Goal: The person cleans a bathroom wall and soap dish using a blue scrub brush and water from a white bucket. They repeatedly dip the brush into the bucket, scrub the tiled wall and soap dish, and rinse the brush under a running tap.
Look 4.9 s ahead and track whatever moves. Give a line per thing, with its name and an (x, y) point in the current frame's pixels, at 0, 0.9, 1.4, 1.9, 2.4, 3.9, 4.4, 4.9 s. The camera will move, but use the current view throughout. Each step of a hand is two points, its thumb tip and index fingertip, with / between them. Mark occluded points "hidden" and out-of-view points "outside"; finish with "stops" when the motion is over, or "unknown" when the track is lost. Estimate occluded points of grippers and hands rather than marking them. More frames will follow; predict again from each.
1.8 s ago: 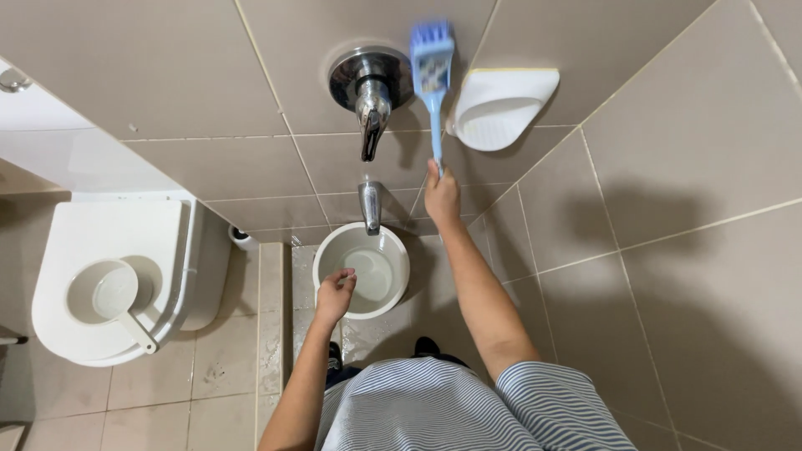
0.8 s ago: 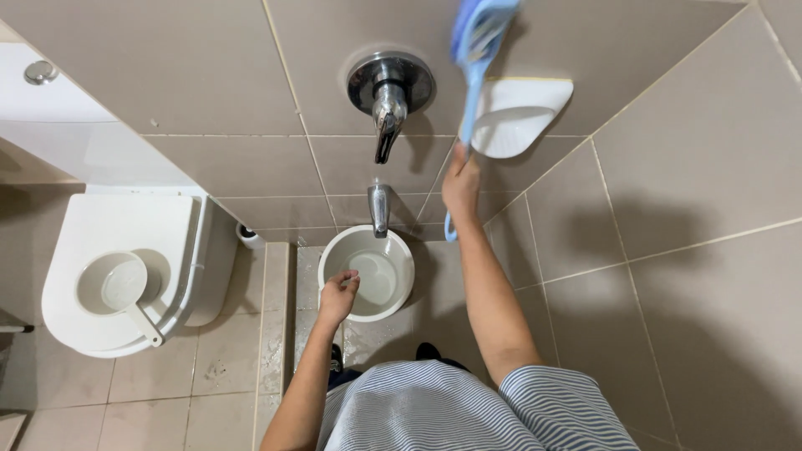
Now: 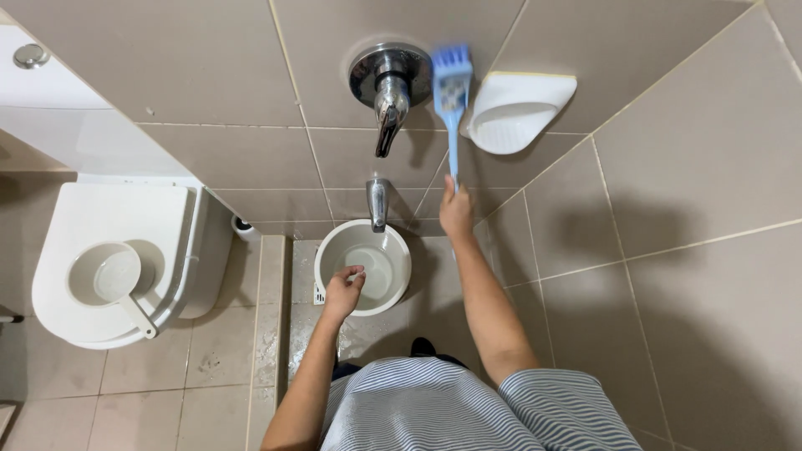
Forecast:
blue long-handled scrub brush: (452, 135) (466, 115) (317, 245) (217, 299) (212, 299) (339, 349) (376, 334) (384, 328)
white plastic water dipper: (107, 278) (107, 278) (107, 278) (107, 278) (102, 282) (363, 229) (440, 244) (443, 234)
left hand: (363, 275)/(361, 269) (360, 281)/(356, 276) (303, 300)/(301, 296) (182, 330)/(161, 335) (178, 315)/(172, 325) (355, 308)/(352, 297) (400, 305)/(395, 296) (407, 297)/(403, 290)
right hand: (448, 179)/(449, 184) (451, 159)/(442, 177) (325, 274)/(337, 283) (236, 323)/(250, 327) (229, 317)/(230, 320) (378, 260)/(374, 257) (461, 242)/(459, 240) (492, 169)/(482, 164)

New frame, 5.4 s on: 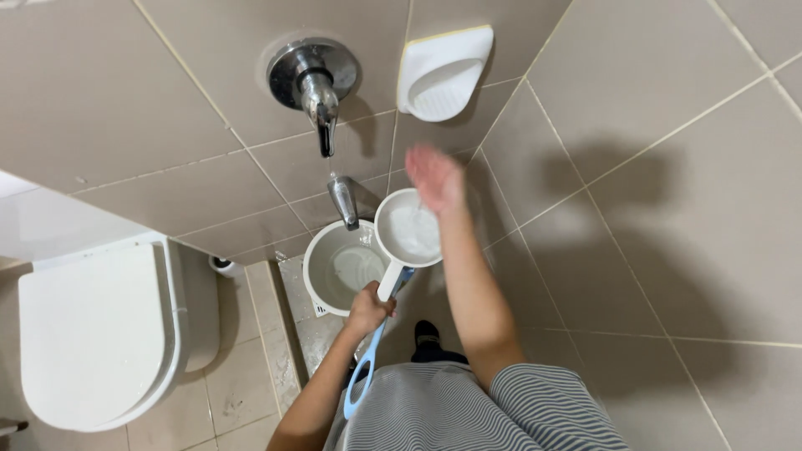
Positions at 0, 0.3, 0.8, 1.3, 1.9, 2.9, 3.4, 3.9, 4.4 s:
blue long-handled scrub brush: (378, 332) (380, 333) (387, 330) (391, 334) (379, 353) (321, 387) (288, 393) (262, 384) (212, 354)
white plastic water dipper: (410, 232) (421, 231) (434, 229) (435, 236) (411, 245) (292, 286) (225, 300) (148, 350) (122, 391)
left hand: (394, 299)/(387, 294) (397, 300)/(392, 293) (405, 296)/(396, 288) (409, 301)/(403, 294) (393, 316)/(388, 306) (318, 351)/(311, 347) (273, 360)/(269, 359) (223, 373)/(220, 376) (201, 384)/(207, 391)
right hand: (438, 153)/(427, 146) (534, 86)/(519, 74) (437, 224)/(435, 220) (520, 129)/(505, 127) (396, 235)/(392, 238) (267, 204)/(256, 198) (261, 316)/(264, 309) (236, 360)/(235, 370) (209, 364)/(214, 364)

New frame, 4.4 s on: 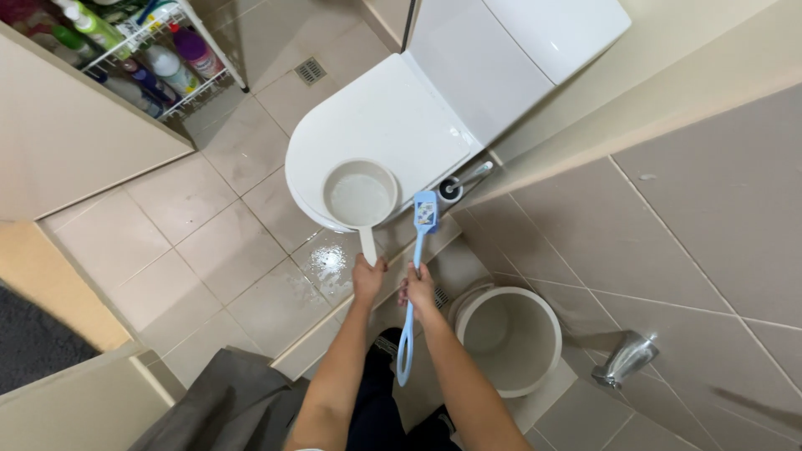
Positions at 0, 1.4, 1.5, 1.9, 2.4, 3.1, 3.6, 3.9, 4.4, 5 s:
blue long-handled scrub brush: (417, 261) (694, 294) (741, 306) (772, 304) (737, 282) (657, 278) (625, 204) (624, 231) (577, 248) (657, 242)
white plastic water dipper: (361, 198) (391, 207) stops
left hand: (381, 256)/(373, 261) (497, 307)/(498, 310) (515, 308)/(508, 318) (546, 314)/(535, 321) (575, 346)/(568, 328) (585, 343)/(593, 312) (578, 268)/(579, 234) (571, 284)/(581, 254) (536, 301)/(542, 272) (596, 296)/(610, 268)
right hand: (410, 264)/(407, 264) (653, 320)/(638, 322) (704, 340)/(687, 335) (720, 331)/(697, 330) (685, 301)/(651, 297) (615, 308)/(592, 301) (598, 315)/(597, 305) (579, 313)/(589, 308) (586, 315)/(600, 309) (574, 322)/(588, 315)

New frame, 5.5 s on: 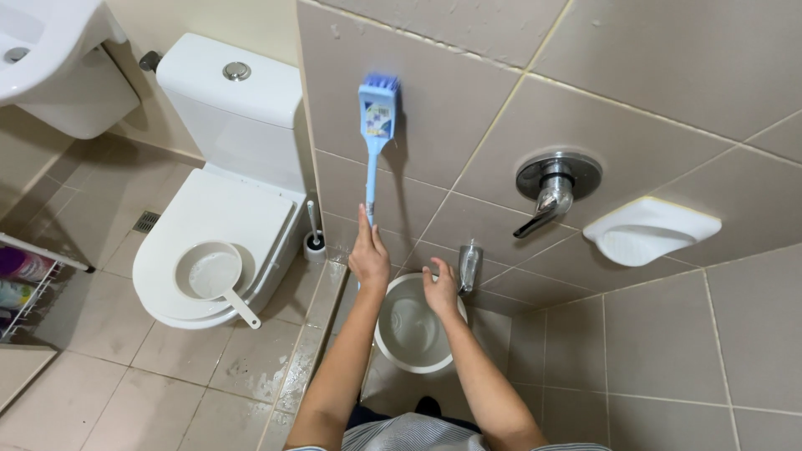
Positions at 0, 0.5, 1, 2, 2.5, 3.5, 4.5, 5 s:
blue long-handled scrub brush: (371, 178) (404, 194) (369, 207) (420, 241) (410, 236) (371, 187) (333, 141) (341, 147)
left hand: (375, 228)/(360, 208) (395, 237)/(392, 232) (367, 241)/(363, 248) (410, 268)/(397, 269) (400, 263)/(388, 266) (380, 224)/(372, 233) (355, 187)/(351, 197) (361, 187)/(354, 195)
right hand: (425, 268)/(434, 257) (426, 269)/(429, 266) (429, 273)/(430, 270) (437, 280)/(440, 277) (438, 283)/(441, 279) (421, 277)/(424, 273) stops

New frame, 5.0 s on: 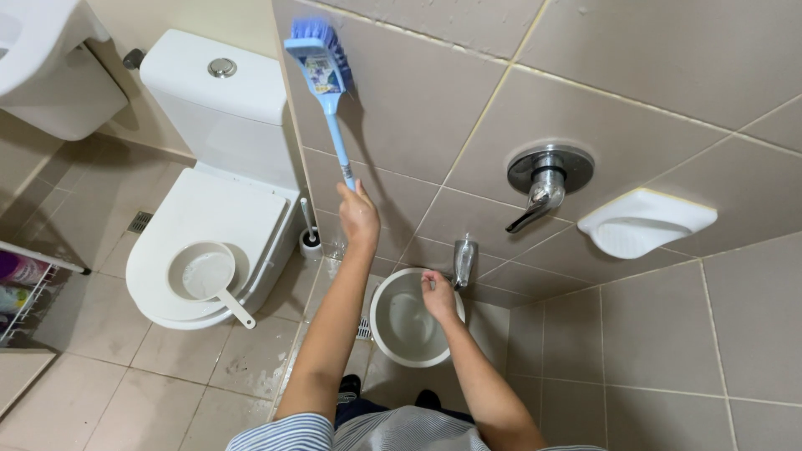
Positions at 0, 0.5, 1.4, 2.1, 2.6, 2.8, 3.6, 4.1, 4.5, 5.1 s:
blue long-handled scrub brush: (338, 144) (359, 152) (387, 173) (412, 186) (416, 185) (399, 197) (451, 191) (450, 219) (463, 214) (458, 233)
left hand: (360, 185)/(353, 193) (374, 195)/(365, 204) (409, 210)/(404, 218) (443, 219)/(437, 220) (446, 224)/(434, 224) (431, 227)/(424, 237) (407, 272)/(404, 272) (389, 296)/(387, 302) (390, 302)/(388, 310) (390, 305)/(387, 313)
right hand: (423, 278)/(425, 275) (424, 275)/(426, 271) (428, 277)/(420, 275) (445, 263)/(447, 250) (447, 261)/(442, 257) (439, 269)/(440, 264) (450, 255)/(441, 271) (450, 272)/(447, 281) (451, 270)/(440, 291) (454, 285)/(445, 303)

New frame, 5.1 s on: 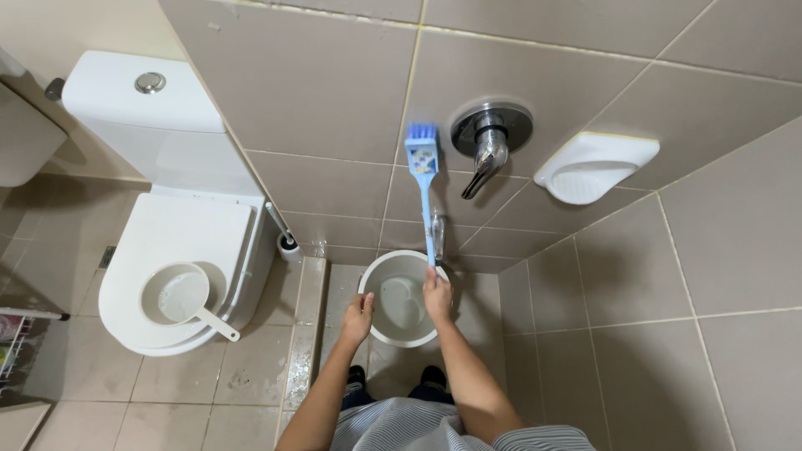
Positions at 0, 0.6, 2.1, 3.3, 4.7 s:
blue long-handled scrub brush: (426, 210) (388, 177) (382, 187) (414, 101) (538, 248)
left hand: (371, 294)/(370, 302) (362, 303)/(361, 308) (364, 304)/(366, 312) (352, 298)/(357, 303) (402, 305)/(401, 310)
right hand: (430, 262)/(425, 282) (418, 229)/(428, 241) (421, 232)/(437, 243) (418, 187)/(418, 207) (496, 309)/(483, 315)

